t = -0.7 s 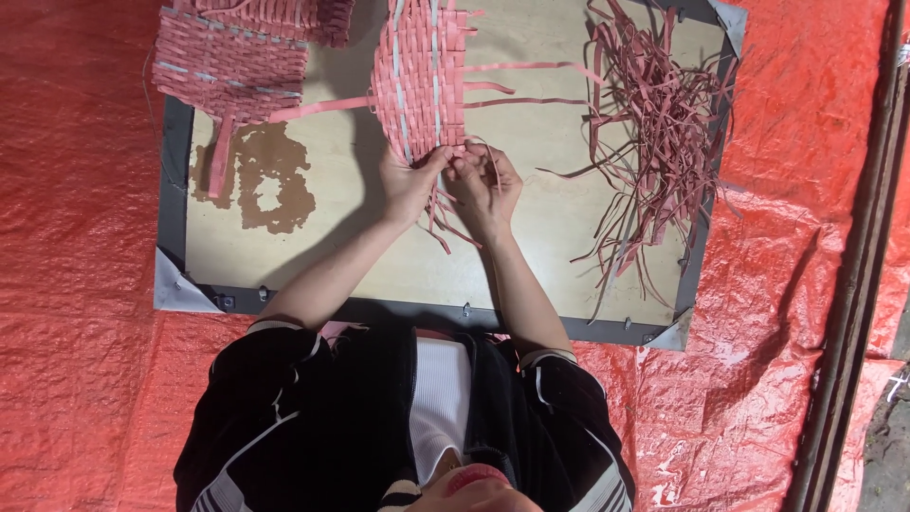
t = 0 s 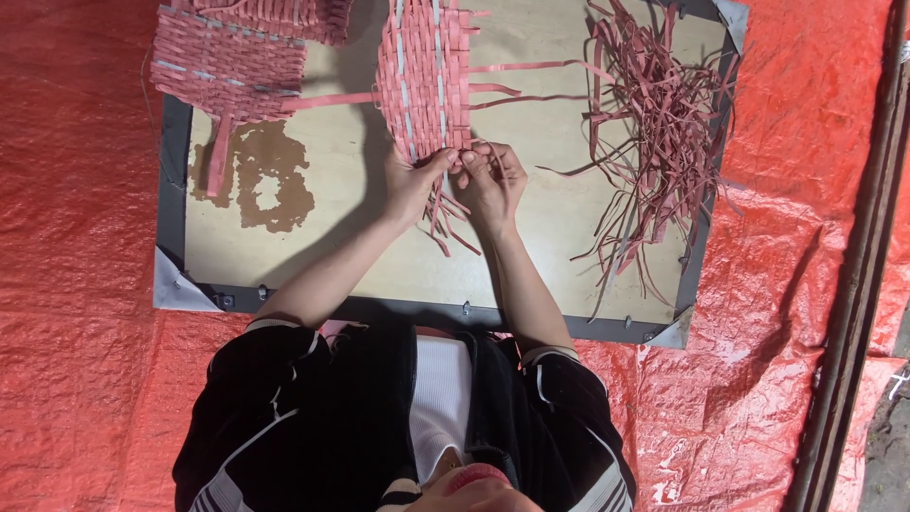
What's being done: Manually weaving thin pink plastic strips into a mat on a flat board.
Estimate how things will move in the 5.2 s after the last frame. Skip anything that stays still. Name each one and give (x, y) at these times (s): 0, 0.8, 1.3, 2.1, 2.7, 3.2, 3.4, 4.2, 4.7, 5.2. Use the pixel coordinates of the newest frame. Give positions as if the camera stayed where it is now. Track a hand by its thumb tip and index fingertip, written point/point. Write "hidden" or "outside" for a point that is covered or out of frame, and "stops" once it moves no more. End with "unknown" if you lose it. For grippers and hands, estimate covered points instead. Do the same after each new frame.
partly woven pink mat with loose strip ends: (425, 80) (433, 77) (454, 82) (426, 80) (443, 103) (406, 87) (388, 80) (399, 84) (399, 84) (417, 80)
left hand: (457, 155)/(433, 134) (453, 153)/(431, 131) (459, 153)/(441, 129) (463, 158)/(450, 138) (468, 173)/(462, 153) (465, 159)/(440, 133) (454, 148)/(426, 127) (460, 158)/(434, 134) (459, 148)/(447, 141) (439, 130)/(440, 144)
right hand: (466, 154)/(477, 149) (460, 168)/(469, 156) (460, 169)/(465, 155) (471, 156)/(483, 143) (477, 161)/(483, 153) (463, 161)/(462, 156) (453, 170)/(459, 170) (458, 159)/(466, 156) (460, 157)/(461, 157) (471, 146)/(471, 146)

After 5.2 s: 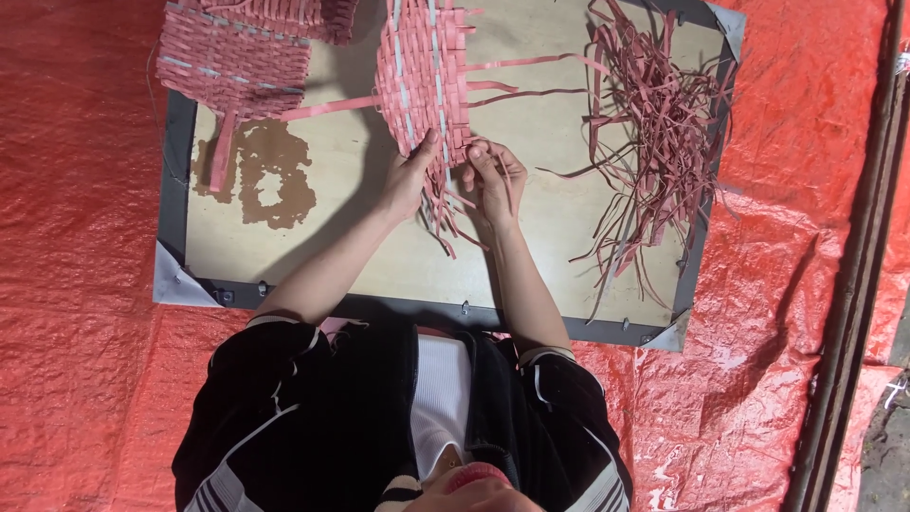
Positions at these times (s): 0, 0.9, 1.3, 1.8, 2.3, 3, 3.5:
left hand: (444, 131)/(444, 146) (417, 114)/(436, 143) (461, 144)/(446, 128) (461, 154)/(446, 132) (460, 156)/(447, 137) (462, 153)/(447, 133) (459, 162)/(448, 146)
right hand: (475, 147)/(476, 147) (469, 148)/(475, 152) (489, 142)/(476, 138) (485, 144)/(476, 141) (481, 153)/(479, 145) (461, 160)/(478, 144) (467, 158)/(482, 148)

